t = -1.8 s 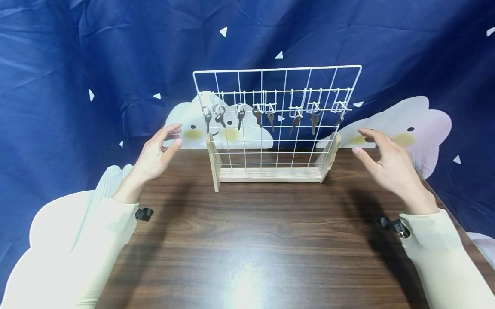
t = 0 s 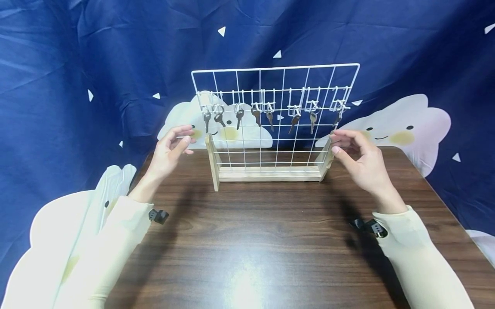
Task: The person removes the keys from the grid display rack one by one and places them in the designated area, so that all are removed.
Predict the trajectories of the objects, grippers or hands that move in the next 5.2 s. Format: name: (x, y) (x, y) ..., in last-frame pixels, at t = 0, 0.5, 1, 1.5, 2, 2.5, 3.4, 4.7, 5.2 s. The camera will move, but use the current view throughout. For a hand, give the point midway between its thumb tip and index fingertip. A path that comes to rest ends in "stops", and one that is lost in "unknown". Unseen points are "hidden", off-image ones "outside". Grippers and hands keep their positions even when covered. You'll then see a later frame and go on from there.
left hand: (196, 133) (199, 134) (203, 137) (206, 137) (207, 139) (211, 137) stops
right hand: (340, 141) (328, 141) (314, 143) (302, 142) (287, 142) (277, 143) (262, 144) (236, 137) (226, 134)

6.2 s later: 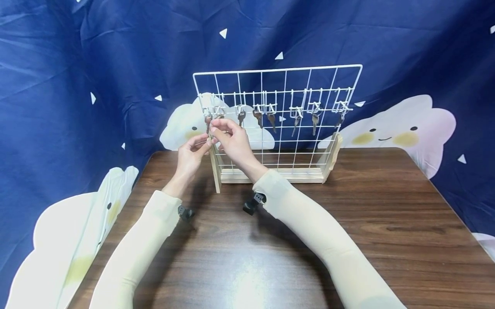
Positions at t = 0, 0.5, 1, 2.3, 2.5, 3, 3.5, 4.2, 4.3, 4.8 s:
silver key on a ring: (208, 120) (208, 120) (207, 121) (206, 127) (206, 128) (203, 134) (210, 148) (229, 165) (231, 169) (238, 183)
right hand: (217, 126) (215, 124) (212, 124) (214, 124) (213, 125) (210, 128) (218, 143) (235, 160) (237, 165) (244, 178)

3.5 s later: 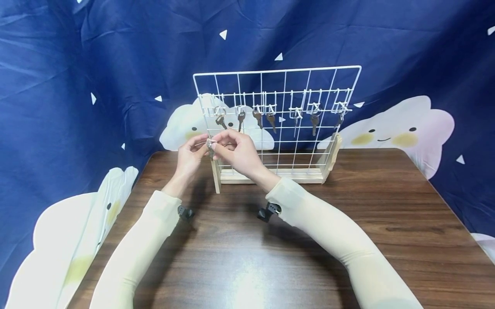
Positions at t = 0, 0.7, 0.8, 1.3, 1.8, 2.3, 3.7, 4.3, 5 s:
silver key on a ring: (210, 149) (229, 165) (231, 170) (238, 183) (240, 195) (238, 203) (237, 211) stops
right hand: (218, 144) (234, 161) (237, 165) (244, 179) (246, 191) (244, 199) (246, 207) (246, 208) (246, 199)

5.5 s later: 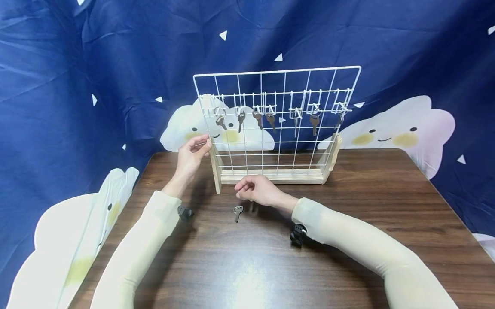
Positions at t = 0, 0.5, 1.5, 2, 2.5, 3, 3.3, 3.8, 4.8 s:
right hand: (242, 193) (240, 183) (231, 158) (228, 146) (229, 133) unknown

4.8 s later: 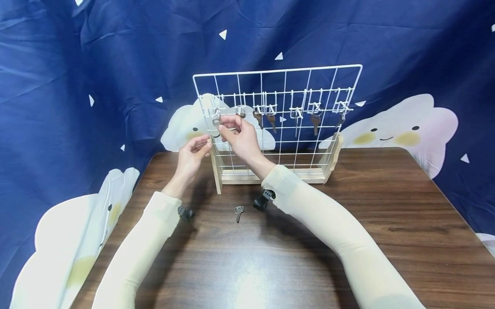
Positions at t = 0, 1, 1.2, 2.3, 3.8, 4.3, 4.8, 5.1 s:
silver key on a ring: (217, 123) (216, 126) (215, 128) (213, 136) (241, 180) (245, 191) (246, 202) (246, 206)
right hand: (225, 124) (224, 126) (224, 127) (222, 132) (247, 173) (253, 185) (253, 196) (253, 201)

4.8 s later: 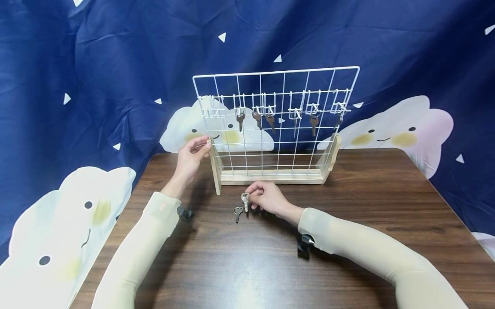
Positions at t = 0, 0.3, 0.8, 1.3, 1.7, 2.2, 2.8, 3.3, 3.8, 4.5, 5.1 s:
silver key on a ring: (245, 202) (245, 206) (246, 210) (246, 215) stops
right hand: (252, 196) (252, 201) (253, 206) (254, 208) (254, 208) (253, 202) (250, 189) (247, 171) (244, 157) (246, 134) (249, 124)

